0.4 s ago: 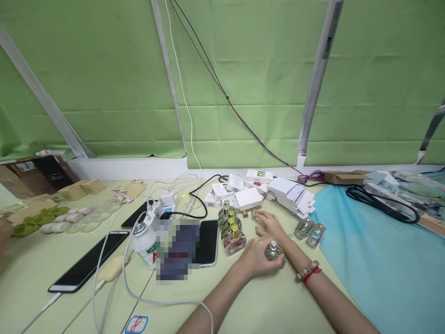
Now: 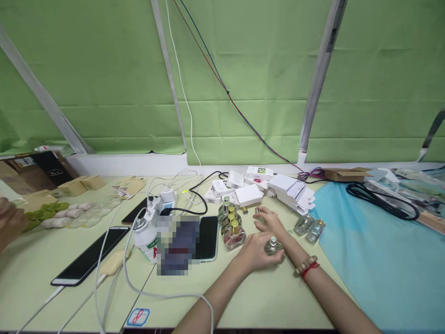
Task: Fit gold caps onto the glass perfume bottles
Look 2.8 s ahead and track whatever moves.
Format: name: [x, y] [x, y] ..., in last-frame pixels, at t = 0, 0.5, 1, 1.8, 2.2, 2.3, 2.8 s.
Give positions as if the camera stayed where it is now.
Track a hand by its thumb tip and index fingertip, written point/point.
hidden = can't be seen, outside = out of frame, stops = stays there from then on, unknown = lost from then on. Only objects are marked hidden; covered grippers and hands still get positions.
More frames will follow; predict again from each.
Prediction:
clear oval glass perfume bottle: [273, 247] [269, 239] [266, 231] stops
shiny silvery metal cap: [257, 212] [259, 216] [267, 210] [269, 225] [269, 226] [270, 238] [259, 266]
left hand: [281, 253]/[277, 247] [278, 242]/[274, 234] [277, 234]/[272, 229] [277, 233]/[273, 226] stops
right hand: [257, 223]/[253, 218] [258, 219]/[254, 218] [270, 203]/[264, 203] [264, 218]/[262, 216] [263, 218]/[261, 214] [262, 220]/[261, 216] [261, 223]/[261, 218]

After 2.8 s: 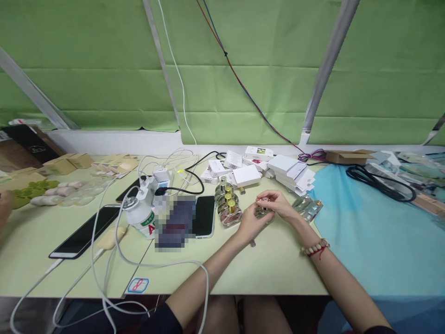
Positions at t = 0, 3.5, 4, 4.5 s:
clear oval glass perfume bottle: [261, 212] [260, 202] stops
left hand: [272, 212]/[269, 203] [290, 267]/[290, 258] [298, 279]/[297, 268] [282, 249]/[288, 247]
right hand: [257, 203]/[257, 198] [228, 230]/[224, 233] [242, 225]/[244, 230] [241, 214]/[240, 211]

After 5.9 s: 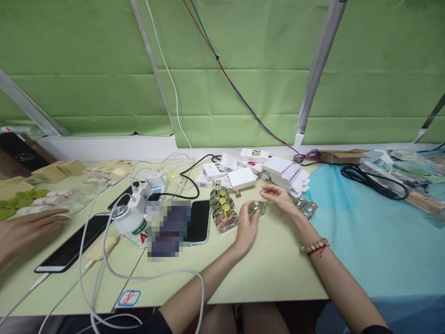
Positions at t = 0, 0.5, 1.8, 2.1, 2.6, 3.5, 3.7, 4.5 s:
small spray nozzle: [263, 190] [260, 193] [255, 201] [253, 201] [254, 202] [262, 199] [263, 191] [251, 200]
right hand: [261, 195]/[260, 188] [261, 191]/[254, 189] [253, 204]/[254, 198] [255, 206]/[252, 197] [254, 204]/[253, 198] [261, 201]/[258, 198] [262, 192]/[259, 188] [251, 201]/[247, 199]

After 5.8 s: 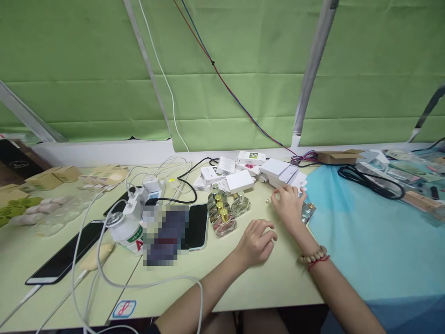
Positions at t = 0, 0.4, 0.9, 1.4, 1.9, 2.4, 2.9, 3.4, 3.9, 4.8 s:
clear oval glass perfume bottle: hidden hidden [281, 211] [261, 216] [256, 219] [256, 219] [259, 221] [258, 218] stops
left hand: [268, 238]/[274, 240] [267, 237]/[273, 238] [266, 246]/[267, 249] [266, 234]/[270, 235] [268, 225]/[254, 204] [269, 225]/[258, 209] [271, 226]/[261, 216] [263, 218]/[258, 210] stops
right hand: [275, 194]/[275, 193] [275, 199]/[272, 192] [280, 194]/[279, 188] [257, 193]/[261, 205] [269, 206]/[279, 220] [270, 220]/[263, 215] [261, 215]/[256, 213] [256, 202]/[253, 199] [258, 210]/[253, 206] [256, 211]/[255, 206]

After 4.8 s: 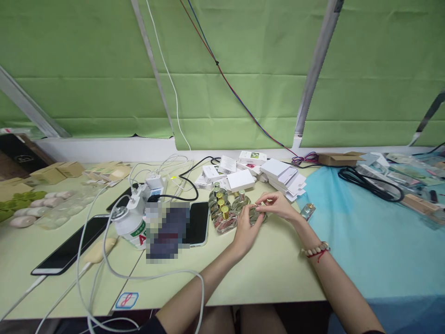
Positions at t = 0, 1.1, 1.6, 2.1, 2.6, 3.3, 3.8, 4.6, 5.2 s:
clear oval glass perfume bottle: [240, 203] [240, 203] [240, 203] [240, 203] [240, 203] [240, 203] [240, 203] [242, 203] [257, 191]
clear oval glass perfume bottle: [256, 215] [256, 215] [256, 215] [256, 214] [256, 215] [257, 216] [260, 222] [268, 237] [268, 236]
left hand: [261, 214]/[257, 207] [262, 214]/[258, 207] [261, 214]/[257, 207] [261, 214]/[257, 207] [262, 214]/[259, 207] [262, 216]/[257, 211] [269, 223]/[260, 219] [279, 240]/[272, 235] [279, 240]/[271, 237]
right hand: [256, 209]/[255, 205] [257, 213]/[251, 200] [256, 211]/[251, 201] [259, 211]/[252, 204] [258, 211]/[256, 208] [265, 195]/[264, 193] [268, 198]/[265, 194] [248, 210]/[244, 197] [260, 197]/[260, 190]

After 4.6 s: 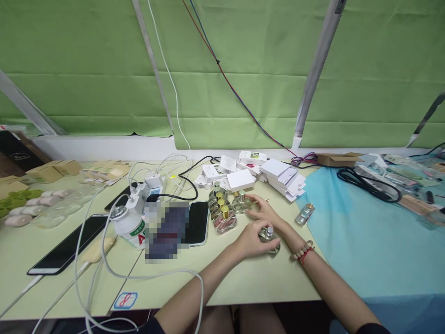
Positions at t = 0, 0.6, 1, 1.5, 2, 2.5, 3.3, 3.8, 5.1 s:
clear oval glass perfume bottle: [242, 203] [257, 191] stops
clear oval glass perfume bottle: [268, 237] [268, 236] [266, 245] [264, 241] [260, 229] [260, 227] [258, 214] stops
gold bottle cap: hidden [237, 196] [237, 196] [239, 200] [247, 199] [257, 195] [263, 200] [260, 206] [261, 205]
left hand: [279, 240]/[272, 235] [279, 240]/[271, 237] [276, 249]/[268, 247] [272, 243]/[265, 242] [271, 231]/[263, 229] [271, 227]/[264, 224] [265, 218]/[261, 208] [266, 220]/[259, 210] [262, 222]/[259, 205]
right hand: [248, 210]/[244, 197] [260, 197]/[260, 190] [239, 212]/[234, 199] [240, 207]/[239, 207] [245, 202]/[247, 198] [258, 186]/[257, 190] [254, 204]/[264, 201] [252, 215]/[258, 208] [257, 214]/[253, 206]

